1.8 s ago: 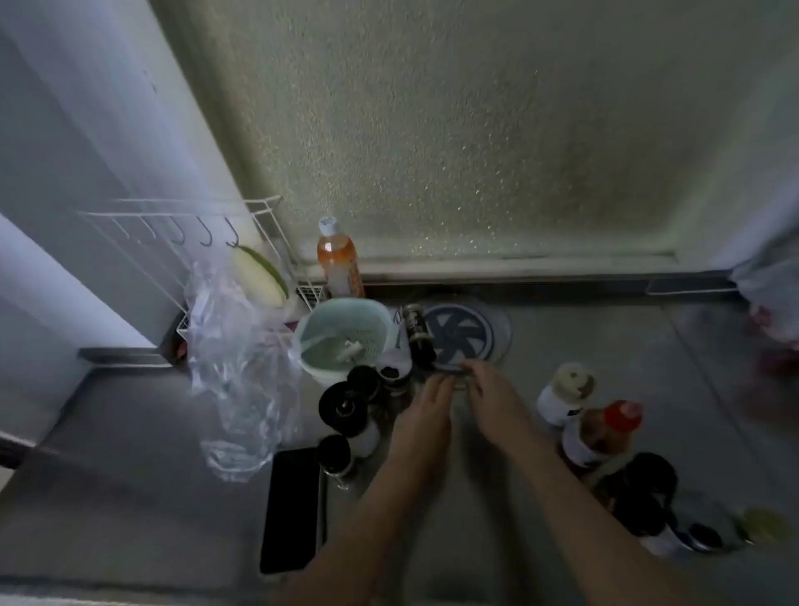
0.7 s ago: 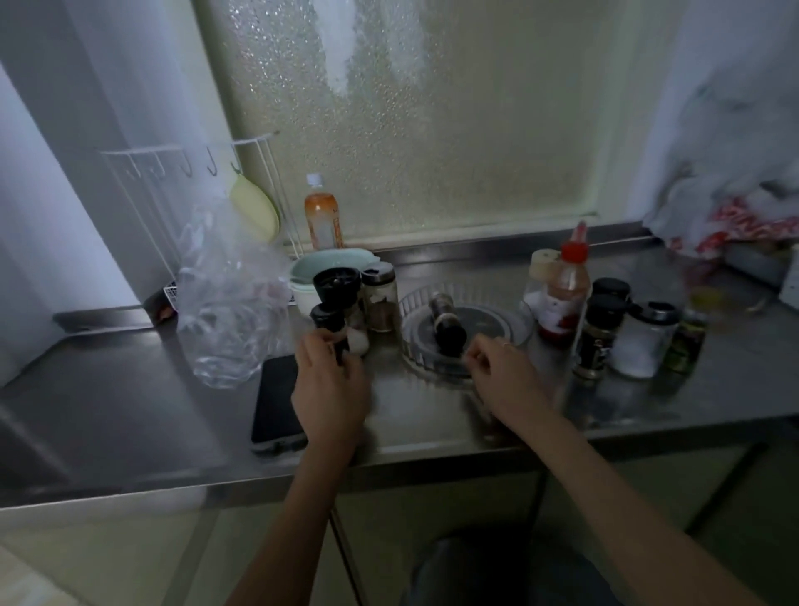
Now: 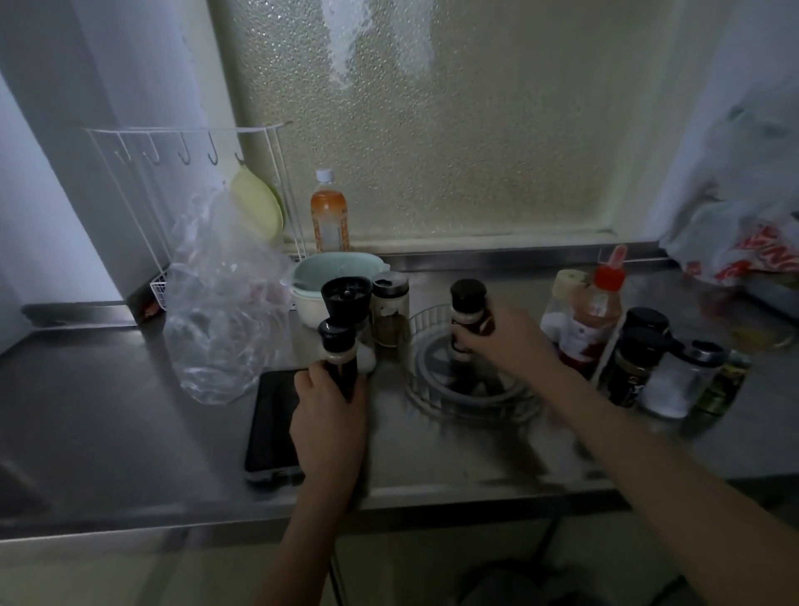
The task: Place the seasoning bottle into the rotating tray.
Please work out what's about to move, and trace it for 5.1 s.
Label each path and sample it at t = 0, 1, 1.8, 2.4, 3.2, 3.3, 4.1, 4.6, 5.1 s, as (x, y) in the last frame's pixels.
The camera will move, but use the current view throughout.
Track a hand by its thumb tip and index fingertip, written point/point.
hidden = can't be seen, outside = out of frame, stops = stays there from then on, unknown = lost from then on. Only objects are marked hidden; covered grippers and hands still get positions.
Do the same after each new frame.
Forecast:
black-capped spice jar with dark red label: (467, 320) (503, 314) stops
black-capped jar of pale spice: (338, 359) (497, 337) (499, 355) stops
salt grinder with black top: (351, 319) (345, 319) (395, 291) (435, 326) (447, 326) stops
black-capped jar of brown spice: (632, 369) (632, 369) (632, 369) (632, 369) (535, 332) (523, 343) (515, 378) stops
glass salt shaker with steel lid: (682, 379) (682, 379) (682, 379) (682, 379) (682, 379) (682, 379) (673, 367) (568, 336) (451, 351)
left hand: (361, 377)/(331, 375) (371, 348)/(329, 327) (429, 302)/(394, 294) (447, 331)/(417, 320) (403, 355)/(395, 349) (399, 350)/(393, 349) (414, 347)/(406, 337) (413, 353)/(399, 330) (408, 358)/(396, 343)
right hand: (451, 326)/(463, 311) (493, 319)/(511, 319) (517, 378)/(518, 363) (505, 381)/(508, 374) (511, 333)/(533, 327) (505, 339)/(526, 342) (651, 339)/(722, 316) (543, 311)/(617, 271) (570, 303)/(615, 282)

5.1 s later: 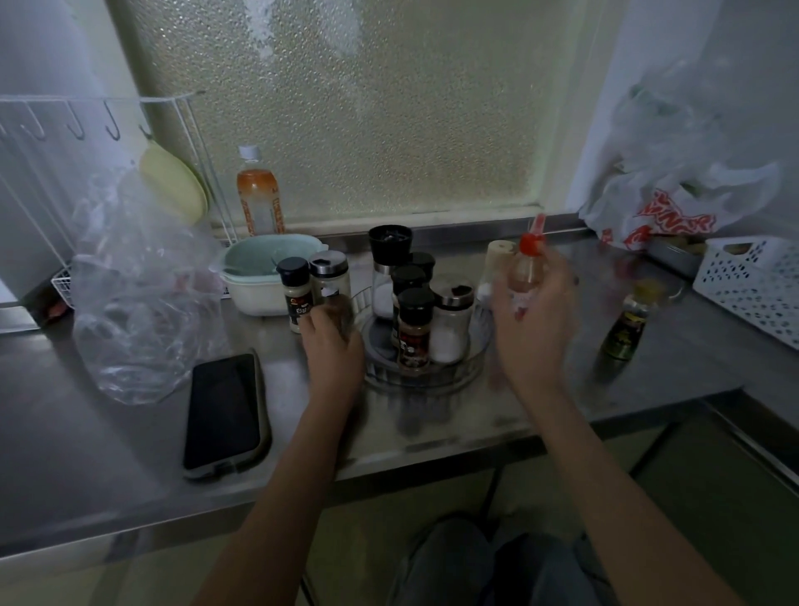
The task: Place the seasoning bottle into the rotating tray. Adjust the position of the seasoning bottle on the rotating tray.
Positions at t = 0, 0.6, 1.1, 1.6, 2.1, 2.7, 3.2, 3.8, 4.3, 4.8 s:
black-capped jar of orange spice: (539, 294) (519, 284) (417, 326) stops
sauce bottle with red nozzle: (526, 272) (526, 272) (522, 269) (535, 266) (458, 306) (376, 233) stops
black-capped jar of beige spice: (297, 292) (297, 292) (297, 292) (297, 292) (295, 287) (305, 284) (358, 311) (436, 246) stops
small dark bottle with gold cap: (630, 321) (630, 321) (630, 321) (630, 321) (630, 321) (630, 321) (630, 321) (621, 309) (498, 284) (409, 323)
left hand: (351, 336)/(338, 322) (356, 331)/(341, 321) (346, 323)/(338, 315) (353, 331)/(348, 330) (312, 305)/(272, 290) (340, 297)/(319, 293) (371, 331)/(362, 310) (351, 323)/(338, 311) (343, 334)/(342, 308) (346, 326)/(348, 307)
right hand: (496, 268)/(534, 246) (518, 269)/(547, 243) (485, 277)/(506, 257) (509, 266)/(542, 259) (441, 324)/(466, 286) (455, 361)/(460, 368) (423, 392)/(427, 372) (592, 319)/(642, 301) (487, 288)/(502, 275) (512, 253)/(533, 234)

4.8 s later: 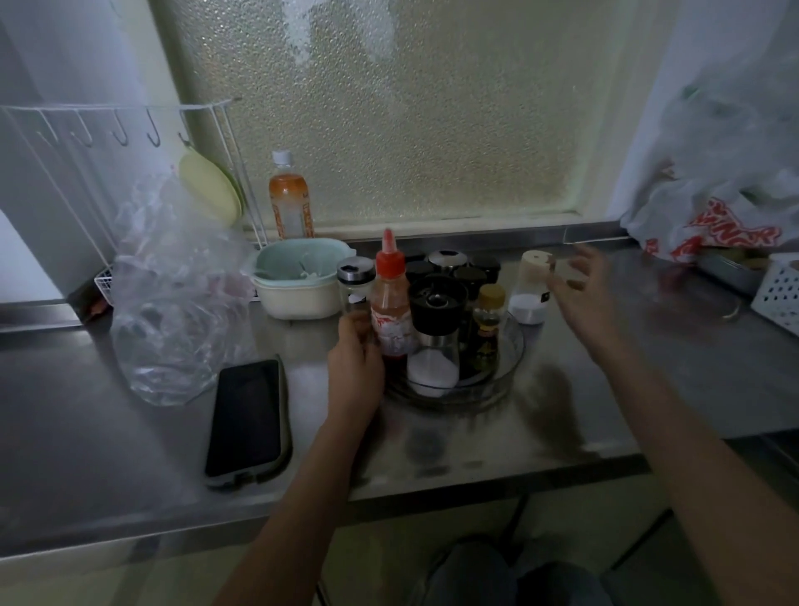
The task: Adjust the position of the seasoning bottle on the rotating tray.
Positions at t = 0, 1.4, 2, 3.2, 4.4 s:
glass salt shaker with steel lid: (447, 262) (447, 262) (447, 262) (447, 262) (571, 252)
shaker with beige cap: (532, 287) (474, 340) (482, 344) (482, 344) (448, 336)
steel-lidded glass shaker of brown spice: (357, 286) (355, 282) (317, 294) (421, 329) (401, 300)
left hand: (371, 336)/(374, 317) (369, 301)/(353, 295) (348, 304)/(313, 307) (435, 345)/(405, 322) (471, 338)/(426, 317)
right hand: (549, 265)/(572, 245) (459, 342)/(481, 295) (475, 368)/(499, 366) (508, 266)/(518, 240) (572, 221)/(601, 183)

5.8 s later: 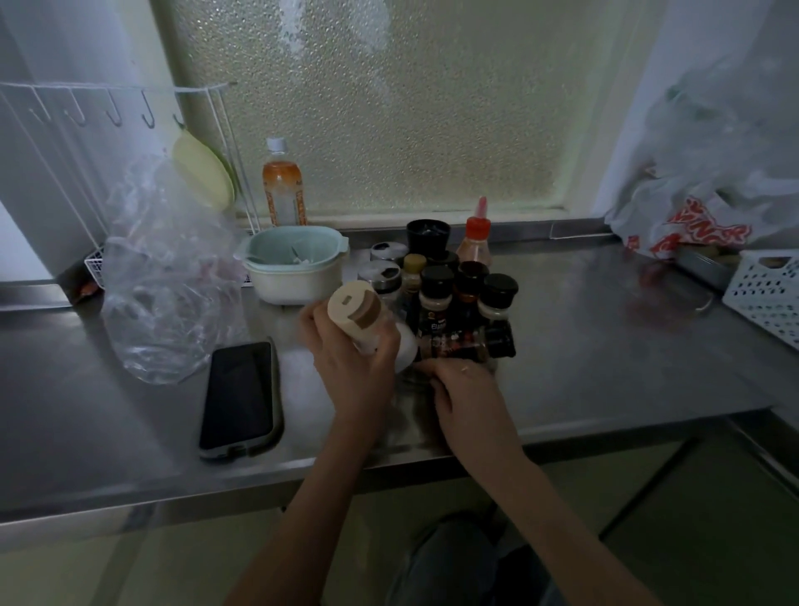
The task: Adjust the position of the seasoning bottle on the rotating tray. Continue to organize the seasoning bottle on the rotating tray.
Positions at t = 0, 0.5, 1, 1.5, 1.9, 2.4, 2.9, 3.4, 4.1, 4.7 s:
black-capped jar of brown spice: (464, 344) (464, 344) (464, 344) (462, 350) (456, 347) (412, 326) (397, 319) (409, 316) (414, 313) (412, 324)
sauce bottle with red nozzle: (474, 244) (474, 244) (474, 244) (474, 244) (474, 244) (474, 244) (495, 269) (483, 239) stops
black-capped jar of beige spice: (494, 302) (494, 302) (494, 302) (494, 302) (494, 302) (468, 320) (458, 330) stops
small dark bottle with gold cap: (413, 271) (413, 271) (413, 271) (413, 271) (413, 271) (413, 271) (413, 271) (420, 258) (452, 178) (437, 310)
shaker with beige cap: (371, 325) (401, 302) (403, 307) (393, 304) (384, 297) (377, 289) stops
left hand: (384, 311)/(354, 306) (415, 295)/(385, 279) (417, 297)/(384, 277) (405, 318)/(367, 298) (400, 320)/(373, 292) (430, 339)/(405, 308) (419, 332)/(394, 309) (424, 342)/(391, 326) (427, 342)/(407, 337) (398, 341)/(414, 306)
right hand: (435, 376)/(416, 366) (429, 386)/(408, 365) (431, 387)/(411, 366) (474, 355)/(515, 318) (446, 352)/(470, 317) (454, 324)/(459, 299) (477, 297)/(500, 276) (424, 251)/(421, 233) (488, 127)/(503, 113) (443, 277)/(456, 257)

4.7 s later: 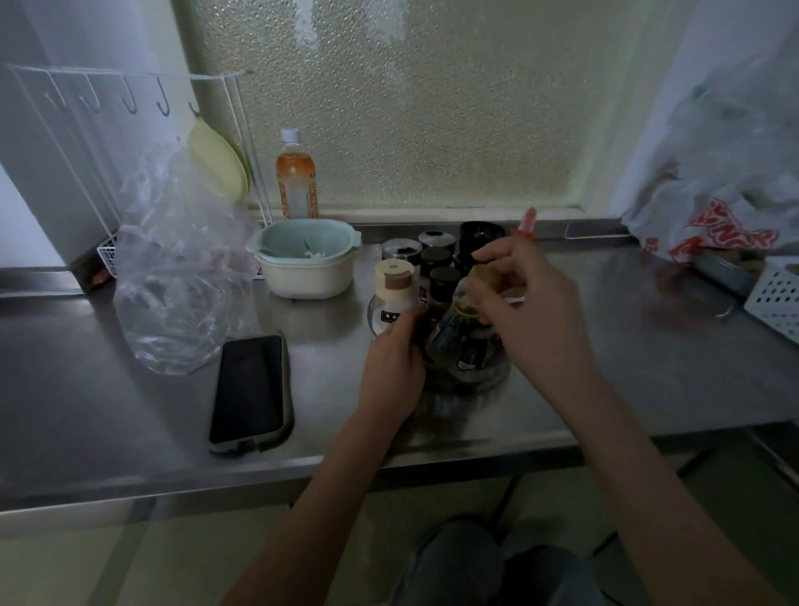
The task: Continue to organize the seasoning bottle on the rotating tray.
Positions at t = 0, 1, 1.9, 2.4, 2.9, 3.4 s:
clear round rotating tray: (444, 347) (444, 347) (444, 347) (448, 337) (440, 308) (418, 268)
black-capped jar of brown spice: (431, 325) (434, 309) (423, 305) (437, 282) stops
black-capped jar of beige spice: (477, 347) (477, 347) (481, 301) stops
small dark bottle with gold cap: (462, 312) (392, 314) (454, 315) stops
left hand: (412, 340)/(428, 305) (412, 325)/(385, 316) (431, 333)/(425, 341) (452, 362)/(438, 369) (448, 335)/(438, 336) (427, 285)/(419, 285)
right hand: (462, 277)/(477, 256) (433, 342)/(447, 327) (444, 343)/(460, 329) (463, 363)/(468, 368) (467, 327)/(473, 328) (441, 282)/(445, 282)

